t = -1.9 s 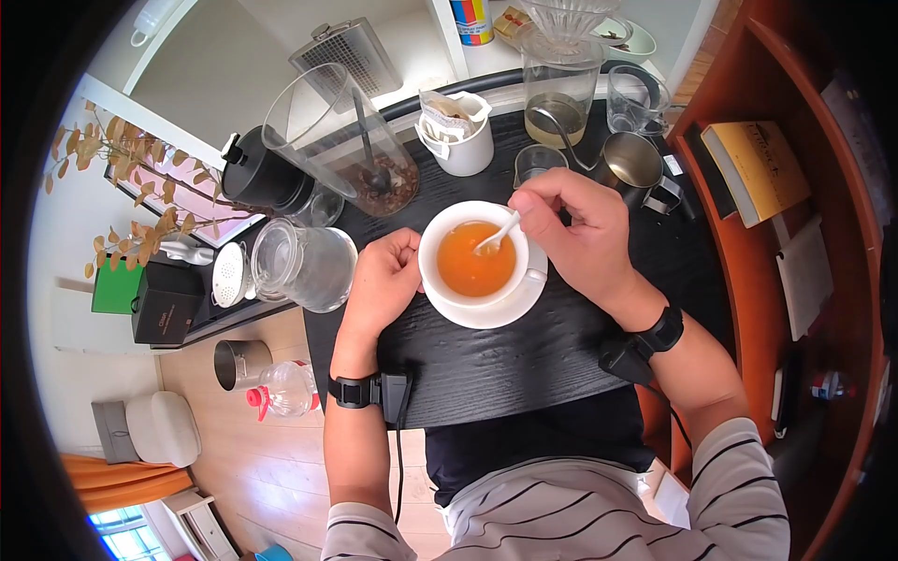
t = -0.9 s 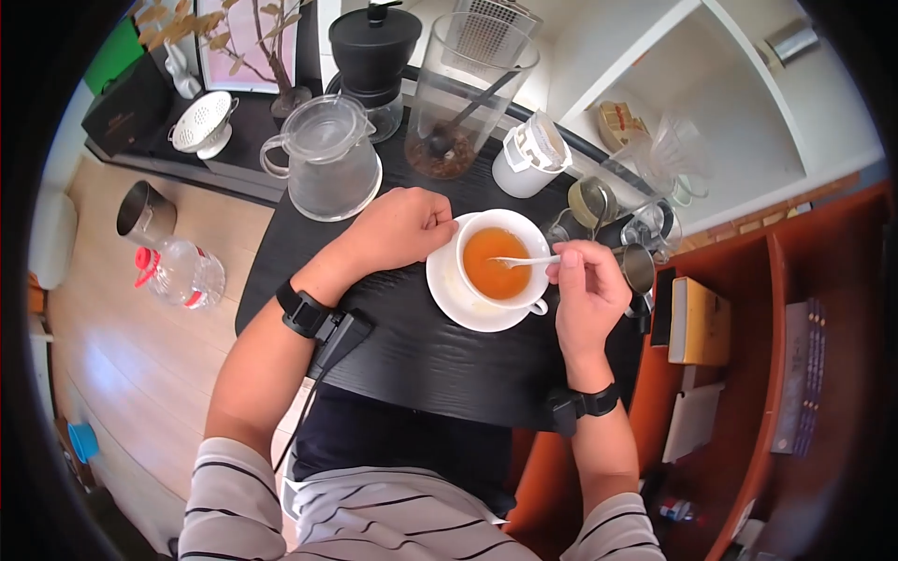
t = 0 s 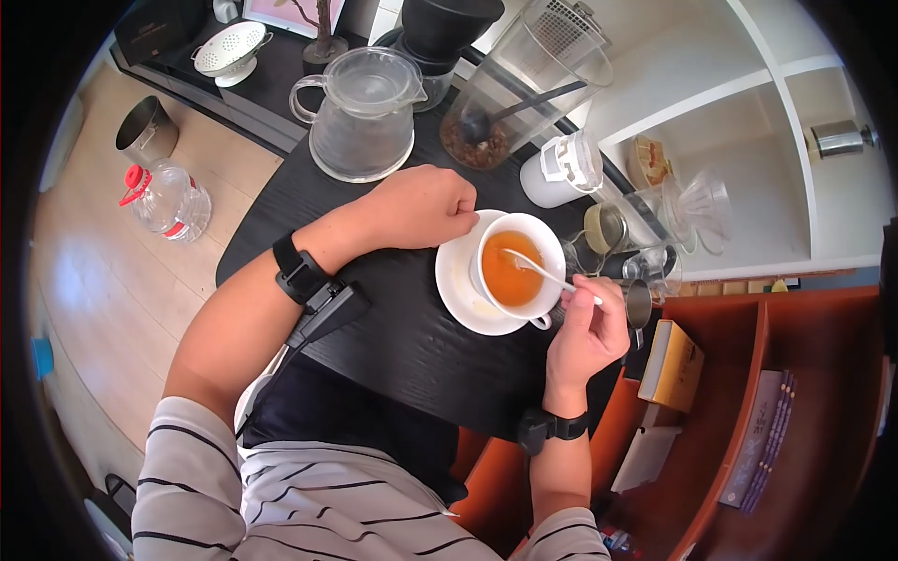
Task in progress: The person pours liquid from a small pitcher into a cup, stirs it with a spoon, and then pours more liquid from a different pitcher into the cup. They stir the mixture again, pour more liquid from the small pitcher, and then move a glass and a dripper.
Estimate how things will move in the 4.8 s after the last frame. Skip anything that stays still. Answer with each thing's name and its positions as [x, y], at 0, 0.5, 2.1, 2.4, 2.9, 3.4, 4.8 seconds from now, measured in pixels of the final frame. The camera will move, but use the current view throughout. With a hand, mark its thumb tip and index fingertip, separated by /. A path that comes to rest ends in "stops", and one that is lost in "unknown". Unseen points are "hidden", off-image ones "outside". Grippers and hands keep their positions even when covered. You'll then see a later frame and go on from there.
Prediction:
white spoon: [544, 273] [539, 280] [560, 278] [537, 291] [549, 294] [555, 287] [535, 282]

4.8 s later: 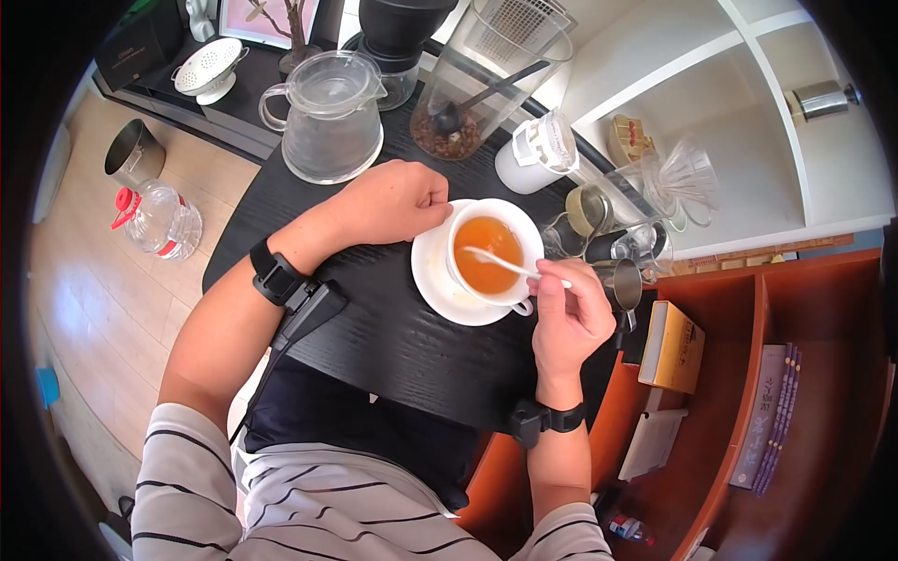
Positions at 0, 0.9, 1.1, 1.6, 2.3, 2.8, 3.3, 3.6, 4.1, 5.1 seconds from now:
white spoon: [511, 266] [532, 266] [518, 280] [527, 273] [517, 275] [525, 281] [528, 278] [520, 254] [518, 255] [519, 270]
right hand: [537, 273]/[542, 263] [552, 262]/[557, 256] [540, 274]/[544, 267] [547, 268]/[553, 260] [538, 273]/[543, 264] [551, 271]/[552, 266] [552, 268]/[555, 264] [540, 266]/[544, 260] [536, 268]/[539, 262] [529, 277]/[542, 265]

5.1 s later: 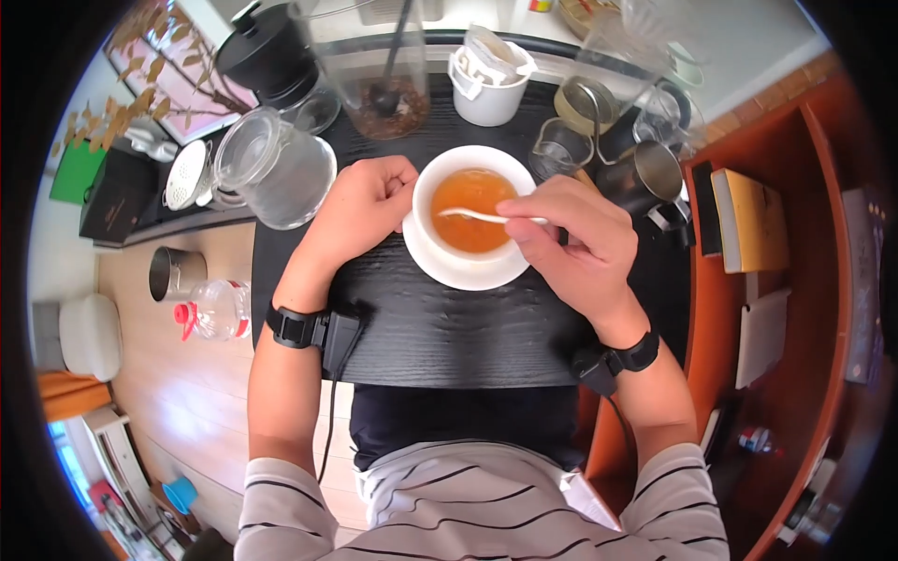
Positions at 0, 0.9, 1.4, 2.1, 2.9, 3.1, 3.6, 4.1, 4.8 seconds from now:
white spoon: [490, 217] [519, 184] [504, 193] [521, 187] [537, 225] [489, 208] [504, 224] [547, 216] [530, 229]
right hand: [509, 219]/[511, 201] [525, 206]/[536, 200] [515, 211]/[523, 204] [520, 212]/[537, 208] [513, 225]/[529, 218] [502, 230]/[512, 216] [511, 227]/[528, 221] [518, 218]/[536, 211] [508, 232]/[526, 224]

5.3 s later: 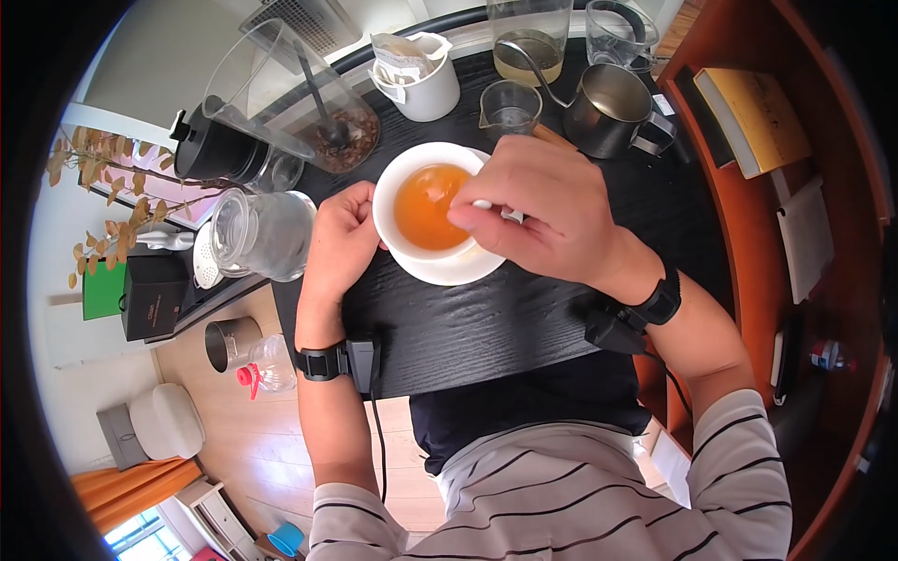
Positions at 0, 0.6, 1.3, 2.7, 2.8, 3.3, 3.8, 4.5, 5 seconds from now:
white spoon: [480, 205] [472, 210] [443, 226] [434, 184] [485, 191] [439, 180] [426, 192] [432, 181] [418, 208]
right hand: [455, 217]/[456, 197] [452, 223]/[458, 206] [452, 230]/[452, 214] [447, 215]/[458, 199] [460, 206]/[468, 192] [451, 208]/[457, 191] [446, 219]/[455, 206] [451, 211]/[460, 196] [443, 233]/[449, 218]

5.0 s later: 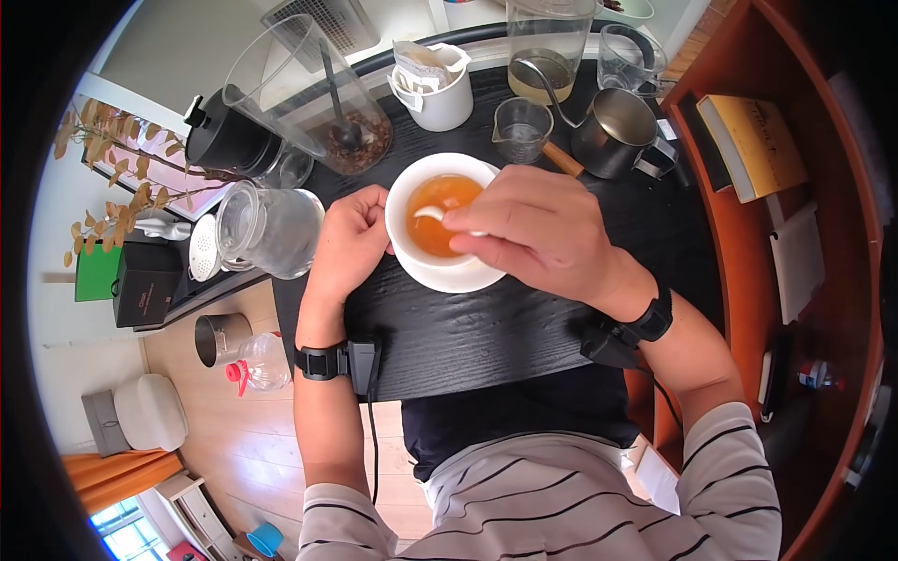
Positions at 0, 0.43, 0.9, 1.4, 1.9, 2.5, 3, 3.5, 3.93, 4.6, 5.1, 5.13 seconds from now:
white spoon: [436, 213] [464, 231] [499, 209] [461, 187] [454, 212] [494, 194] [555, 232] [545, 240] [557, 231] stops
right hand: [458, 240]/[466, 225] [464, 239]/[477, 222] [471, 221]/[482, 207] [468, 218]/[474, 201] [470, 224]/[472, 211] [619, 165]/[587, 165] [646, 228]/[624, 226] [607, 227]/[589, 221] [587, 233]/[584, 218] [587, 234]/[580, 214] [599, 219]/[596, 205] [600, 219]/[597, 205]

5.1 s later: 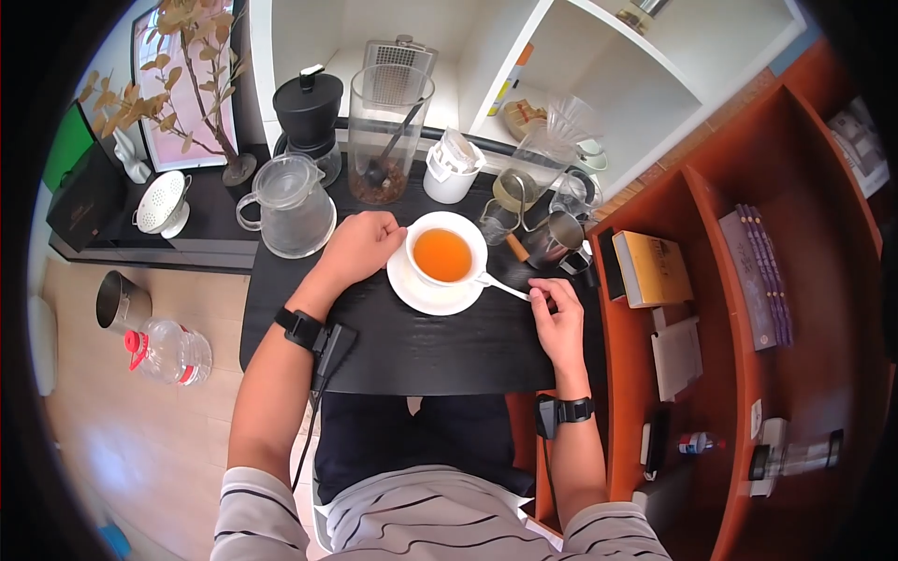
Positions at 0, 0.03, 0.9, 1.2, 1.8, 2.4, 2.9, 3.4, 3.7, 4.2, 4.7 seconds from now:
left hand: [402, 233]/[391, 242] [402, 232]/[391, 242] [404, 230]/[393, 245] [403, 230]/[391, 243] [403, 231]/[391, 242] [396, 234]/[392, 244] [392, 238]/[392, 247] [393, 239]/[391, 241] [394, 238]/[390, 242] [396, 247]/[387, 253] [386, 265]/[381, 268]
right hand: [533, 289]/[533, 281] [534, 289]/[534, 281] [541, 284]/[539, 277] [541, 284]/[540, 277] [546, 284]/[545, 279] [532, 277]/[540, 267] [522, 269]/[531, 262] [517, 268]/[526, 261] [520, 267]/[528, 273] [523, 266]/[529, 273] [586, 265]/[583, 279]

